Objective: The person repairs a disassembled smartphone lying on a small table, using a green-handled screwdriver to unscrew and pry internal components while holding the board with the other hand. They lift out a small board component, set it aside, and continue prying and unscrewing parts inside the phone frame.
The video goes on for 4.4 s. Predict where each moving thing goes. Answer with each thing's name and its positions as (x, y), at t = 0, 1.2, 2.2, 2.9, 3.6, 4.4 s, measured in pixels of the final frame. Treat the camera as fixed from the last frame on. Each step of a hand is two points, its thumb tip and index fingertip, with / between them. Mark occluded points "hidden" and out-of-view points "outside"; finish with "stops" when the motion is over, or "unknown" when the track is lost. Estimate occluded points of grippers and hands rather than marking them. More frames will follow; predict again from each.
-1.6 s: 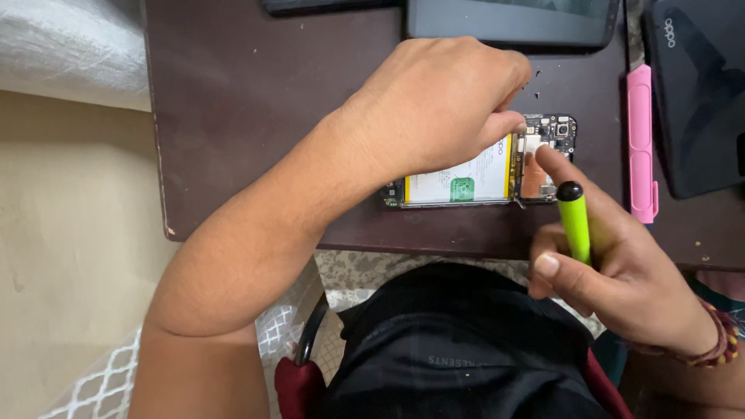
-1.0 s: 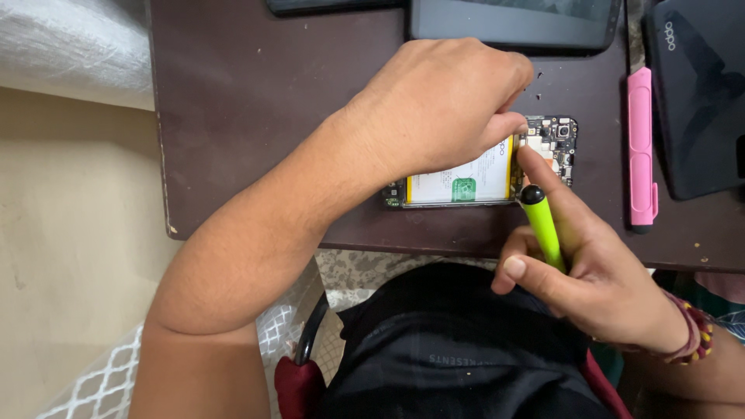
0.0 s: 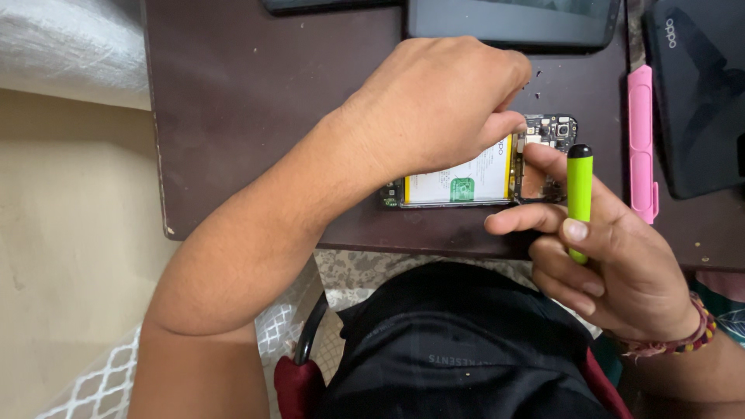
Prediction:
green-handled screwdriver: (579, 209) (564, 221) (679, 227) (701, 239) (675, 230) (669, 222)
left hand: (518, 122)/(496, 100) (518, 122)/(496, 100) (538, 142)/(496, 94) (528, 140)/(498, 90) stops
right hand: (568, 223)/(528, 150) (546, 242)/(521, 153) (702, 222)/(627, 187) (741, 234)/(666, 232) (714, 245)/(718, 227) (693, 229)/(712, 218)

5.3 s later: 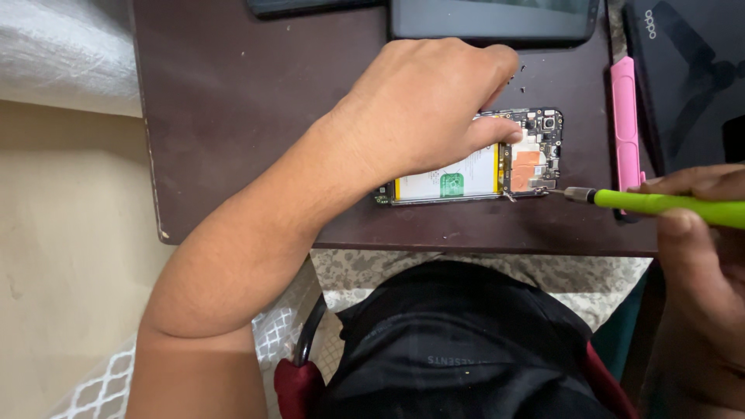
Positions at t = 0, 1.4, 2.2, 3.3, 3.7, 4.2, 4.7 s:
green-handled screwdriver: (661, 205) (625, 219) (611, 211) (641, 216) (597, 208) (624, 211) (620, 206)
right hand: (675, 210)/(686, 199) (628, 259)/(632, 222) (619, 242)/(613, 207) (634, 257)/(606, 209) (629, 263)/(607, 215) (627, 234)/(626, 193) (655, 243)/(633, 215)

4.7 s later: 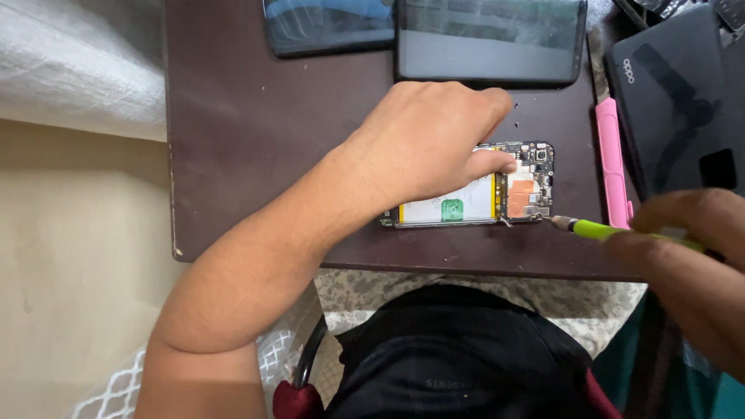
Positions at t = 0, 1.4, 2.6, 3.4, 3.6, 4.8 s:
green-handled screwdriver: (611, 234) (629, 236) (630, 139) (658, 155) (652, 169) (706, 251)
opened smartphone with exposed battery: (466, 192) (466, 192) (466, 192) (454, 206) (451, 210) (460, 201)
phone circuit board with copper foil: (530, 180) (530, 180) (530, 180) (516, 207) (512, 219) (523, 199)
left hand: (509, 165)/(475, 132) (511, 164)/(474, 133) (494, 127)/(489, 117) (483, 171)/(475, 159) (488, 183)/(469, 167) (492, 165)/(474, 145)
right hand: (647, 270)/(624, 243) (639, 282)/(633, 262) (635, 166)/(647, 158) (667, 163)/(663, 153) (645, 182)/(639, 165) (682, 227)/(688, 227)

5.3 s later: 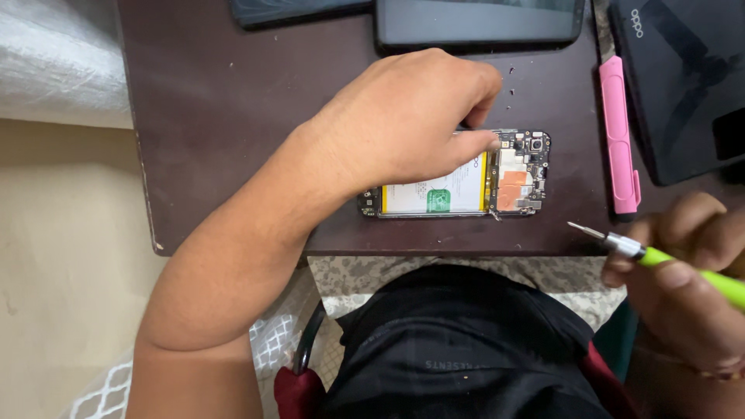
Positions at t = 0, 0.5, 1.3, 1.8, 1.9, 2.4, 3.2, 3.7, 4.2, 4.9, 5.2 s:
green-handled screwdriver: (663, 264) (614, 296) (690, 290) (573, 252) (572, 253) (566, 262) (570, 265) (566, 268) (565, 239) (570, 233) (554, 253)
left hand: (490, 140)/(467, 116) (501, 151)/(465, 119) stops
right hand: (675, 271)/(699, 272) (581, 284)/(603, 270) (620, 259)/(609, 267) (535, 221)/(550, 204) (534, 222)/(546, 205) (536, 228)/(545, 214) (531, 232)/(536, 212) (529, 233)/(541, 215) (540, 242)/(541, 214) (549, 247)/(541, 201) (529, 231)/(533, 211)

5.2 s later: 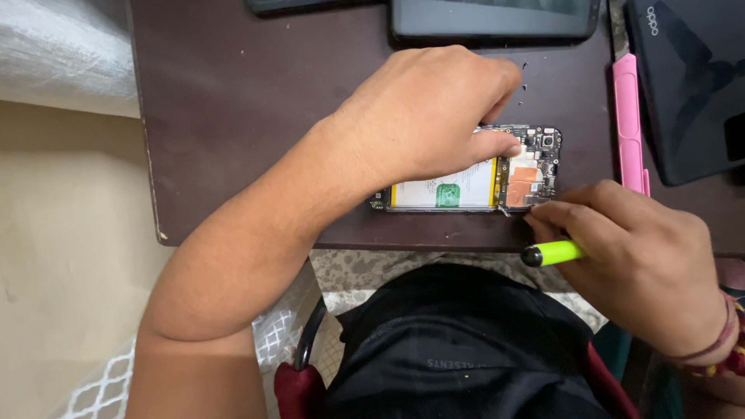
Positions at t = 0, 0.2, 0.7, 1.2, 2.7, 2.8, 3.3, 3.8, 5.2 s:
green-handled screwdriver: (559, 251) (555, 246) (596, 241) (556, 263) (551, 285) (550, 290) (563, 288) (659, 277) (602, 297)
left hand: (514, 150)/(479, 112) (513, 149)/(482, 111) (514, 149)/(484, 109) (514, 149)/(483, 109) (503, 169)/(486, 113) (501, 171)/(485, 113) (507, 163)/(485, 115) (518, 162)/(490, 103) (513, 158)/(495, 101)
right hand: (535, 229)/(539, 209) (537, 229)/(545, 212) (559, 220)/(579, 204) (549, 230)/(550, 216) (523, 225)/(555, 238) (523, 233)/(557, 248) (524, 241)/(548, 240) (667, 281)/(631, 242) (544, 258)/(584, 264)

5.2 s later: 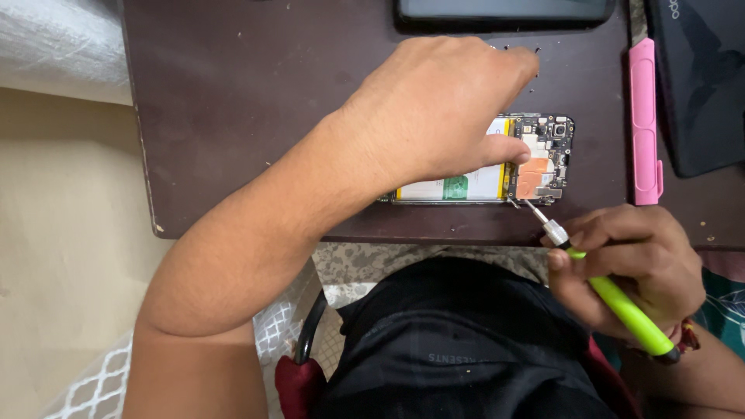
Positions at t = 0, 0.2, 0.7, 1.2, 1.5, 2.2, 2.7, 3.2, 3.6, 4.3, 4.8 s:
green-handled screwdriver: (608, 291) (621, 282) (581, 233) (578, 218) (577, 219) (564, 238) (575, 222) (571, 227) (573, 222) (582, 215) (593, 227)
phone circuit board with copper foil: (544, 158) (544, 158) (544, 158) (534, 134) (533, 132) (518, 129) (537, 151) (543, 156) (545, 157) (552, 157) (553, 159)
left hand: (520, 149)/(502, 89) (514, 151)/(496, 92) (517, 144)/(502, 86) (512, 142)/(501, 88) (512, 141)/(503, 88) (498, 133)/(502, 97) (503, 152)/(496, 102) (508, 155)/(501, 100) (516, 161)/(508, 102) (520, 166)/(518, 112) (519, 165)/(520, 110)
right hand: (549, 251)/(590, 258) (563, 241)/(603, 242) (536, 220)/(519, 192) (552, 219)/(531, 189) (553, 221)/(523, 191) (541, 230)/(520, 194) (545, 220)/(542, 179) (550, 205)/(542, 186) (545, 204)/(546, 186) (538, 198)/(560, 179) (550, 203)/(574, 194)

